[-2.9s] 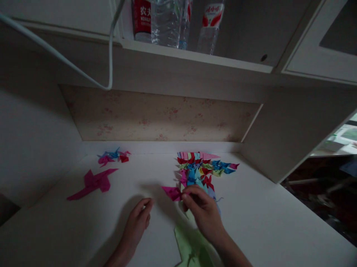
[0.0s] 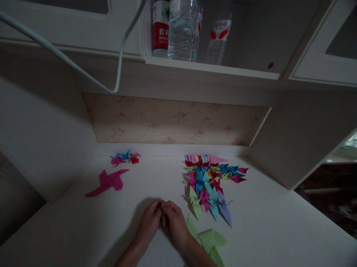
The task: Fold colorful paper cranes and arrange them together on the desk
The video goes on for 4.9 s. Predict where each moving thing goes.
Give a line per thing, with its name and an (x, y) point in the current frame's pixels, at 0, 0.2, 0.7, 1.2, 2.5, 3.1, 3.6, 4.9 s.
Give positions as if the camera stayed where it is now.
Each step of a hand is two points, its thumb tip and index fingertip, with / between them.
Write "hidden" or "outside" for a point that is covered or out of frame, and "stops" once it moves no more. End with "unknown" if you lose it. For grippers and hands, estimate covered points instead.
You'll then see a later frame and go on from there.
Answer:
red paper crane: (134, 159) (134, 159) (134, 159) (134, 159) (134, 159) (139, 159) (142, 159) (159, 201)
left hand: (165, 206)/(167, 206) (164, 206)/(167, 206) (164, 207)/(167, 206) (163, 208)/(166, 207) (150, 174)/(150, 178) (141, 161)/(139, 159) (141, 164)/(142, 162) (153, 204)/(154, 204)
right hand: (163, 203)/(163, 215) (163, 203)/(163, 215) (162, 203)/(162, 216) (162, 204)/(162, 217) (155, 213)/(155, 228) (152, 211)/(153, 224) (154, 209)/(154, 223) (165, 202)/(162, 205)

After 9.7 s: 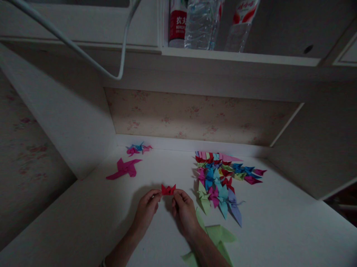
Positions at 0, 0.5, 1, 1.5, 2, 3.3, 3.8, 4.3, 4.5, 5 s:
red paper crane: (168, 191) (165, 195) (163, 192) (176, 204) (184, 218) (265, 179) stops
left hand: (161, 193)/(162, 197) (160, 192)/(160, 194) (158, 190)/(159, 189) (170, 202)/(171, 193) (177, 213)/(177, 211) (173, 210)/(175, 211) (174, 210)/(176, 211) (172, 214)/(176, 214) (172, 215)/(176, 215) (169, 213)/(170, 217)
right hand: (175, 191)/(172, 195) (171, 195)/(168, 198) (171, 190)/(169, 195) (185, 204)/(182, 209) (188, 219)/(187, 211) (270, 179)/(269, 180) unknown

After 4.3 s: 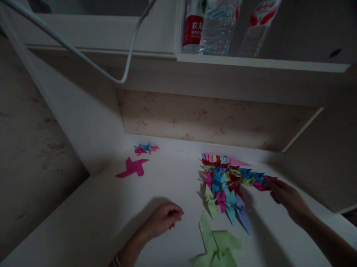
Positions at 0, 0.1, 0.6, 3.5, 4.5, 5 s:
magenta paper crane: (139, 151) (139, 151) (139, 151) hidden (185, 197) (182, 197)

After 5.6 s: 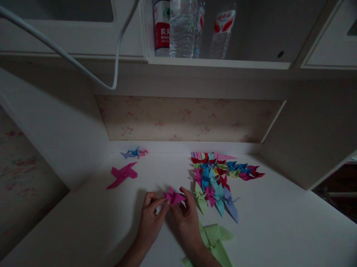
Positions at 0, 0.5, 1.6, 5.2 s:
left hand: (169, 202)/(170, 201) (163, 196)/(165, 196) (169, 199)/(170, 203) (232, 179)/(231, 179)
right hand: (174, 204)/(181, 190) (177, 202)/(175, 195) (177, 198)/(179, 194) unknown

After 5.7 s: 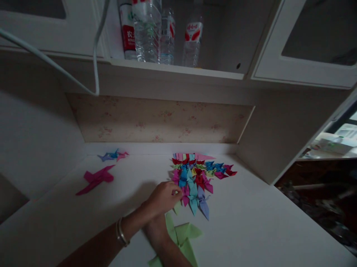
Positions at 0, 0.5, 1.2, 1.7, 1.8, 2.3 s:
left hand: (182, 192)/(183, 197) (140, 198)/(143, 201) (143, 201)/(145, 206) stops
right hand: (145, 206)/(140, 206) (140, 209)/(137, 213) stops

